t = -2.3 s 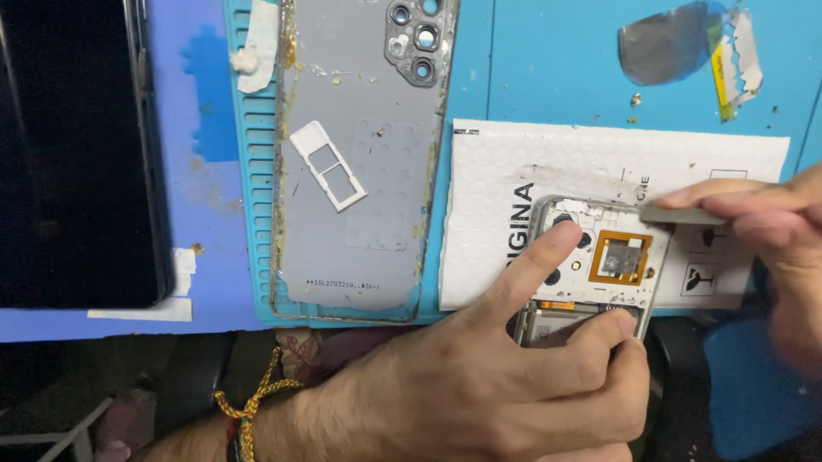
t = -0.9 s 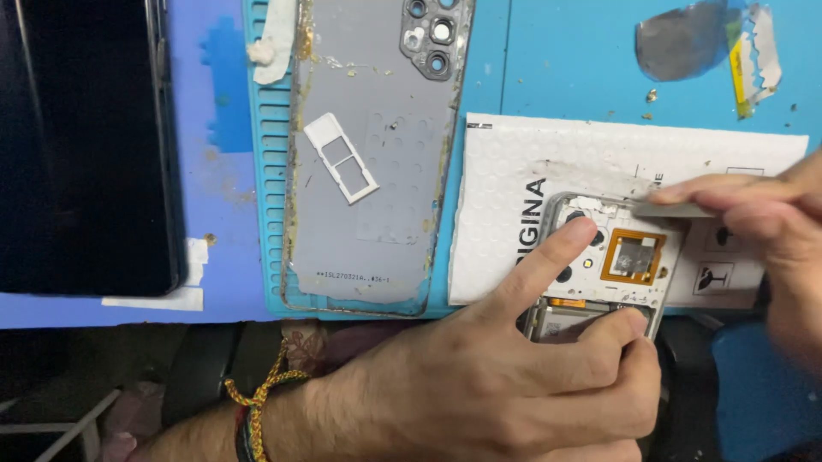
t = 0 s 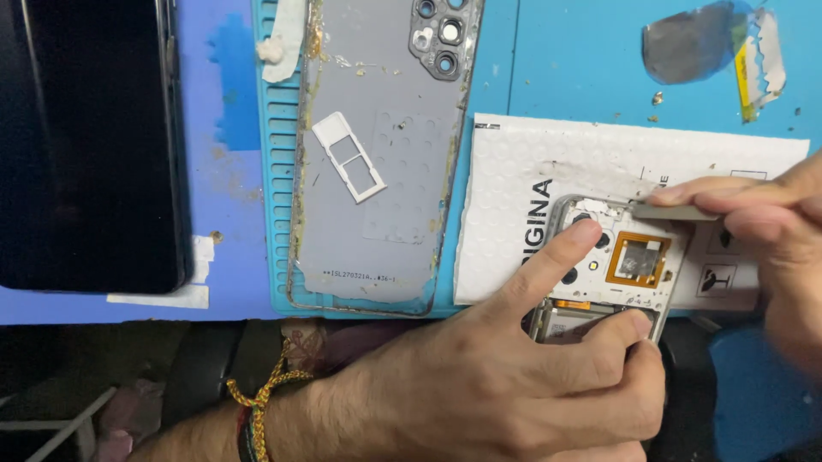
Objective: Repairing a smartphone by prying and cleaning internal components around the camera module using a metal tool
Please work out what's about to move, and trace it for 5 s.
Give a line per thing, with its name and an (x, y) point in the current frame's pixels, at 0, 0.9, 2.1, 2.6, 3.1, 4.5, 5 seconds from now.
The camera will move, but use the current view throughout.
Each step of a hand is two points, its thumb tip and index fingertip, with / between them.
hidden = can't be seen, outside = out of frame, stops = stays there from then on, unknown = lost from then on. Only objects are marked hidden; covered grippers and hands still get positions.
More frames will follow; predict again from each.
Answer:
metal pry tool: (751, 218) (779, 240) (773, 254) (755, 242) (757, 227) (743, 250) (758, 254)
left hand: (641, 414)/(635, 374) (635, 401)/(617, 399) (606, 339)/(648, 357) (640, 425)/(628, 381) (628, 435)/(607, 404) (649, 439)/(625, 379) (629, 428)/(603, 421)
right hand: (747, 211)/(701, 219) (796, 237)/(742, 229) (795, 273)/(774, 270) (731, 244)/(707, 232) (751, 216)/(709, 217) (714, 255)/(691, 239) (719, 247)/(686, 228)

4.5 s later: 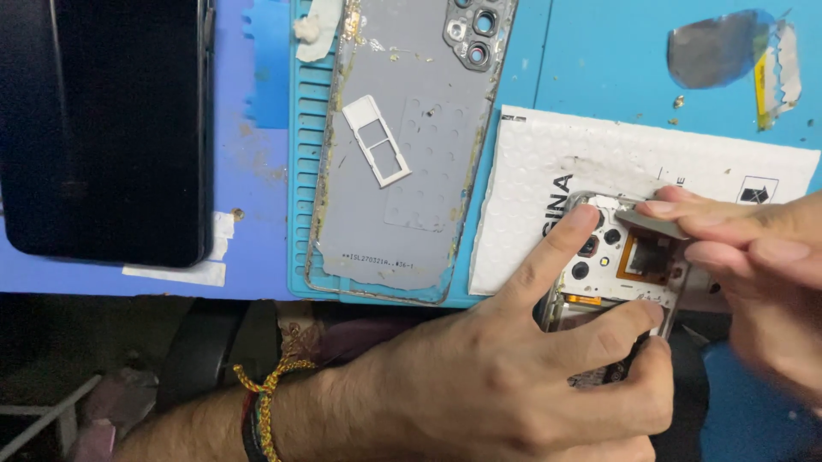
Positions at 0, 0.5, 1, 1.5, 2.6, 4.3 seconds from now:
opened smartphone with exposed internals: (608, 316) (612, 325) (612, 322) (613, 322) (601, 352) (605, 356)
metal pry tool: (751, 254) (767, 258) (752, 263) (753, 265) hidden outside
left hand: (667, 426)/(640, 370) (647, 414)/(618, 410) (656, 431)/(622, 408) (657, 427)/(620, 405) (641, 426)/(610, 425) (653, 423)/(609, 422)
right hand: (722, 258)/(701, 242) (730, 250)/(697, 231) (744, 274)/(678, 226) (731, 264)/(695, 225) unknown

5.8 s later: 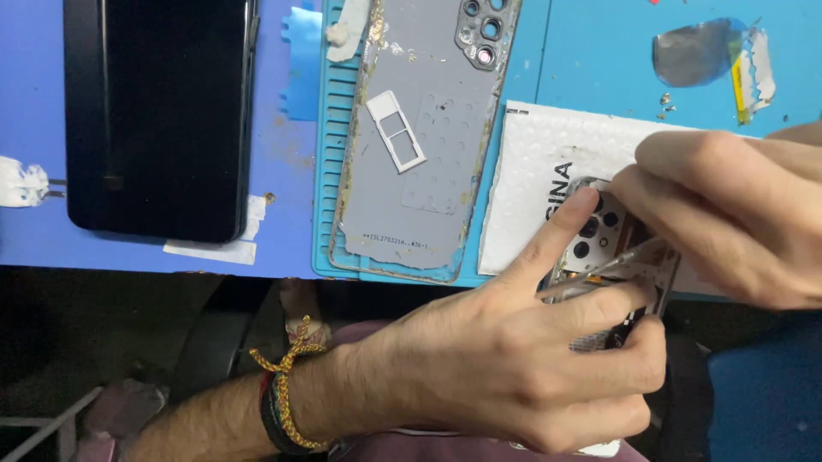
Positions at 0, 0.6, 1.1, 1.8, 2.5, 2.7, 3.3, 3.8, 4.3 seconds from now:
metal pry tool: (649, 246) (698, 221) (692, 239) (684, 262) (715, 261) (784, 273) (745, 264) (685, 283) (661, 290)
left hand: (634, 356)/(610, 368) (630, 360)/(613, 374) (633, 367)/(600, 377) (642, 381)/(615, 370) (649, 386)/(614, 362) (643, 384)/(619, 365) (652, 381)/(625, 351) (643, 374)/(605, 370) (627, 362)/(604, 373)
right hand: (639, 200)/(628, 171) (648, 178)/(657, 182) unknown

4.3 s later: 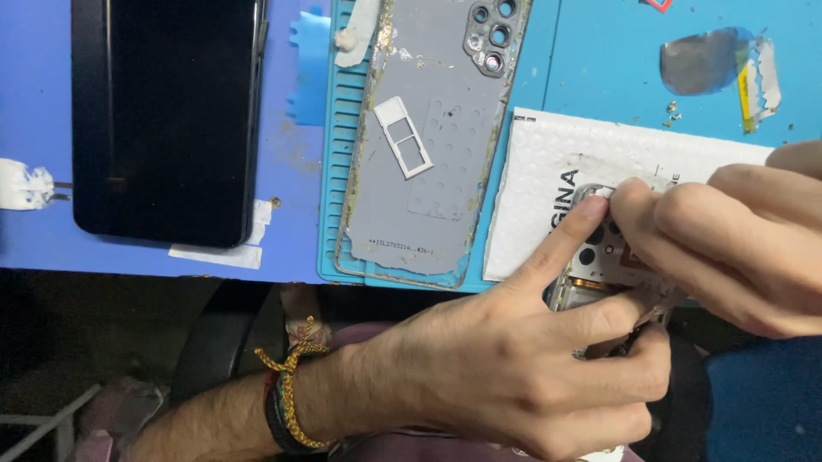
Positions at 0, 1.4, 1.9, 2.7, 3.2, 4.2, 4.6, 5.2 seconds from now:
opened smartphone with exposed internals: (606, 317) (617, 327) (636, 333) (646, 340) (639, 355) (616, 335) (606, 319) (602, 305)
metal pry tool: (668, 295) hidden (805, 143) outside outside (785, 228) (792, 222) (760, 247)
left hand: (634, 368)/(611, 378) (647, 375)/(627, 371) (672, 392)/(669, 399) (664, 401)/(698, 406) (679, 394)/(684, 393) (620, 401)/(636, 388) (613, 381)/(633, 371) (625, 378)/(630, 346)

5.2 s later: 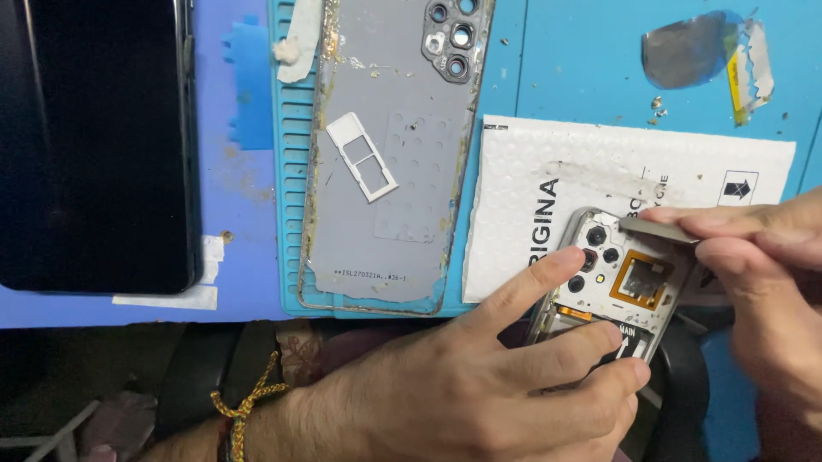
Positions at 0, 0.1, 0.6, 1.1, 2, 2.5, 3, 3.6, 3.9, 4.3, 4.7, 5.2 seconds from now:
opened smartphone with exposed internals: (593, 339) (593, 339) (593, 345) (594, 350) (604, 356) (609, 359) (619, 376) (610, 370) (604, 367) (602, 367) (608, 369) (609, 373)
metal pry tool: (758, 255) (753, 259) (753, 255) (745, 263) outside outside (793, 275) (786, 269) (768, 277) (772, 274) (785, 269) (785, 264)
left hand: (621, 426)/(625, 383) (618, 420)/(621, 383) (627, 447)/(616, 394) (627, 447)/(605, 420) unknown
right hand: (726, 243)/(733, 229) (722, 251)/(739, 243) (727, 244)/(723, 246) (683, 236)/(676, 246) (681, 251)/(747, 317) (687, 285)/(790, 334) (690, 230)/(679, 240) (697, 237)/(678, 228) (685, 235)/(700, 255) (690, 237)/(689, 242) (704, 232)/(701, 245) (692, 225)/(687, 234)

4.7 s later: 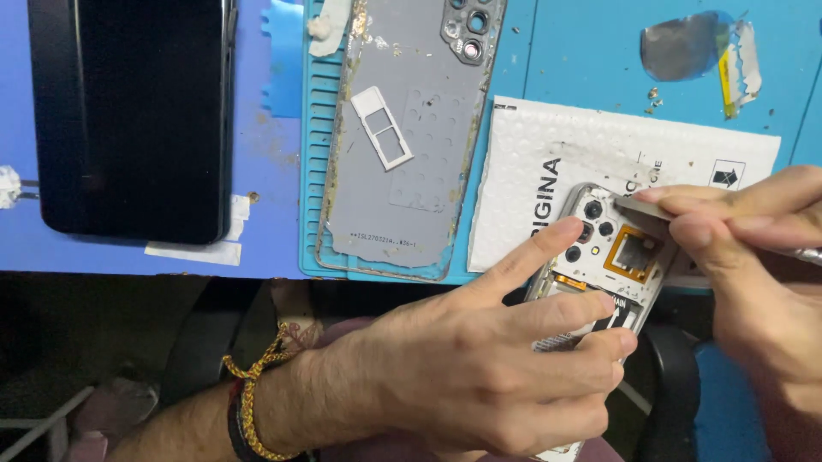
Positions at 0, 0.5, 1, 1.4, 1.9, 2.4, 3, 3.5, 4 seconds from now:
opened smartphone with exposed internals: (586, 316) (587, 319) (588, 320) (585, 317) (589, 320) (585, 337) (576, 334) stops
metal pry tool: (748, 241) (747, 237) (731, 264) (729, 255) (736, 255) (707, 253) (665, 249) (685, 236) (814, 143)
left hand: (593, 413)/(578, 387) (566, 398)/(573, 390) (574, 402)/(574, 392) (585, 401)/(571, 393) (573, 402)/(576, 394) (547, 386)/(588, 390) stops
right hand: (679, 209)/(677, 222) (669, 203)/(665, 212) (654, 205)/(651, 223) (655, 207)/(658, 227) (655, 203)/(659, 231) outside/(789, 236) (621, 209)/(609, 180) (627, 177)/(624, 187) (775, 167)/(725, 165)

